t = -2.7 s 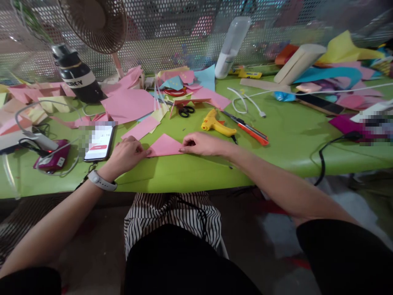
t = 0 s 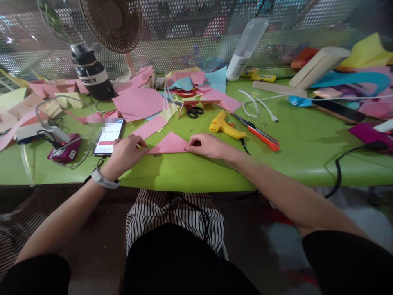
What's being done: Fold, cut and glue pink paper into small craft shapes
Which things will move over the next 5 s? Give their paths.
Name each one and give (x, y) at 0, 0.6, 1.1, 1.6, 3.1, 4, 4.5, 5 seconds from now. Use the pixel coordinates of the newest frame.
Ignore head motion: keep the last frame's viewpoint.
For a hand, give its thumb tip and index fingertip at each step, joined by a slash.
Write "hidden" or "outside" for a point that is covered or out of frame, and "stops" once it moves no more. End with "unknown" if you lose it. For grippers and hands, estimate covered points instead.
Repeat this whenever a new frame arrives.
left hand: (147, 149)/(145, 149) (187, 176)/(179, 147) (189, 173)/(179, 147) (188, 172)/(181, 146) (184, 174)/(170, 150) (191, 183)/(176, 146) (191, 185)/(174, 144) (190, 184)/(174, 147)
right hand: (184, 150)/(188, 150) (185, 150)/(189, 151) (188, 148)/(193, 150) (196, 148)/(200, 149) (178, 179)/(173, 147) (175, 180)/(172, 145) (177, 178)/(176, 146) (183, 175)/(181, 140)

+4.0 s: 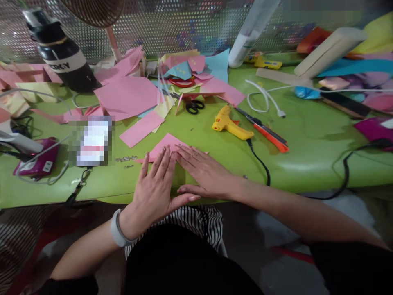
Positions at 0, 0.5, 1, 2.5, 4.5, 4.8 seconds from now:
folded pink paper triangle: (168, 144) (169, 142) (168, 145) (171, 148) (169, 151) (166, 153)
left hand: (197, 199)/(177, 153) (196, 198)/(175, 150) (195, 198)/(174, 153) (168, 197)/(151, 155) (143, 167)/(125, 172) (145, 160)/(133, 162)
right hand: (177, 192)/(171, 151) (180, 190)/(175, 151) (187, 188)/(183, 146) (182, 161)/(201, 162) (201, 123)/(201, 124) (186, 160)/(185, 158)

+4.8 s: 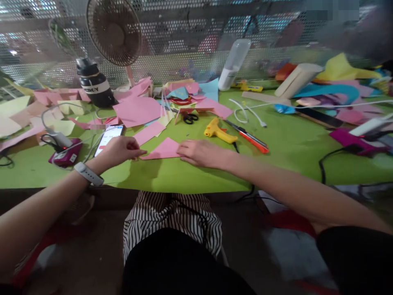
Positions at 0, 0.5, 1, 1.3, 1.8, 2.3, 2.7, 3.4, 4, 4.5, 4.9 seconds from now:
folded pink paper triangle: (166, 150) (167, 146) (169, 145) (172, 143) (170, 144) (170, 142) (170, 140) (168, 144) (168, 147) (168, 148) (168, 142)
left hand: (148, 153)/(139, 156) (158, 156)/(159, 155) (159, 149)/(155, 151) (163, 151)/(167, 146) unknown
right hand: (182, 156)/(181, 156) (181, 151)/(181, 154) (181, 148)/(185, 150) (181, 148)/(185, 150) (183, 149)/(185, 151) (188, 148)/(193, 150) (191, 137)/(191, 137) (179, 175)/(177, 148) (189, 173)/(188, 149) (185, 155)/(179, 154) (183, 147)/(182, 150)

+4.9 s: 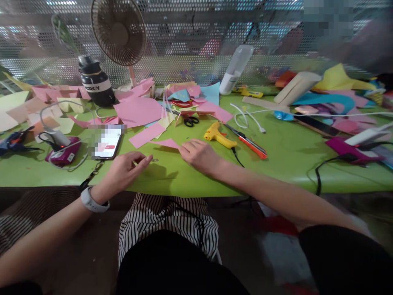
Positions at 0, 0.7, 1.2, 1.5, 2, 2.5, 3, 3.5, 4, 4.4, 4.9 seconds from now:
folded pink paper triangle: (168, 144) (169, 143) (167, 142) (168, 143) (165, 146) (161, 136) (163, 138) (164, 137) (162, 136) (163, 132) (166, 128)
left hand: (152, 156)/(150, 159) (162, 139)/(165, 139) (166, 134)/(166, 137) (165, 134)/(167, 136) (162, 134)/(163, 138) (162, 135)/(166, 136) (158, 133)/(166, 138) (165, 137)/(170, 139) (165, 135)/(170, 138) (156, 126)/(158, 130) (157, 127)/(161, 126)
right hand: (183, 150)/(182, 153) (181, 148)/(167, 143) (172, 152)/(164, 154) (173, 154)/(164, 157) (172, 159)/(162, 162) (162, 144)/(164, 141) (163, 143)/(167, 145) (164, 144)/(167, 144) (164, 143)/(168, 143) (185, 112)/(187, 117) (168, 128)/(168, 128)

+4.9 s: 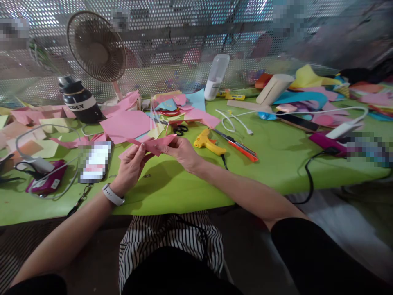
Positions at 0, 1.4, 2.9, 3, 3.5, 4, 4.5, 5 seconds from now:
left hand: (145, 146)/(149, 144) (158, 155)/(157, 149) (159, 156)/(157, 150) (159, 156)/(156, 150) (159, 156)/(154, 149) (159, 156)/(156, 150) (157, 156)/(153, 149) (159, 159)/(156, 153)
right hand: (156, 147)/(157, 145) (158, 143)/(161, 147) (160, 142)/(163, 147) (160, 143)/(162, 147) (168, 133)/(165, 143) (155, 151)/(160, 153) (159, 147)/(162, 149) (160, 159)/(161, 157)

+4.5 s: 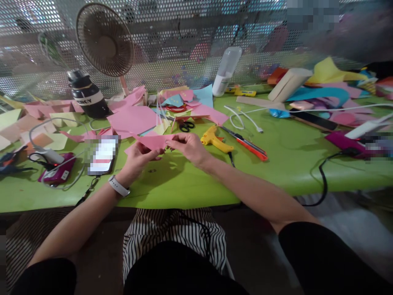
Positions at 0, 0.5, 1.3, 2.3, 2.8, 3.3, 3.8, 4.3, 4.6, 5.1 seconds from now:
folded pink paper triangle: (155, 143) (156, 145) (158, 148) (160, 151) (163, 144) (158, 142) (155, 147) stops
black-handled scissors: (184, 125) (184, 125) (184, 125) (184, 125) (184, 125) (184, 125) (182, 125) (193, 137) (201, 158) (199, 168)
left hand: (163, 151)/(159, 144) (165, 153)/(161, 148) (164, 157)/(161, 150) (159, 153)/(157, 151) (159, 150)/(158, 150) (150, 147)/(149, 149) (149, 151)/(148, 154) stops
right hand: (165, 142)/(168, 144) (165, 154)/(167, 152) (179, 144)/(178, 145) (172, 152)/(163, 144) (166, 142)/(174, 152) (167, 137)/(171, 146) (185, 131)/(189, 127) (203, 142)/(207, 141) (212, 164)/(211, 164) (211, 174)/(211, 171)

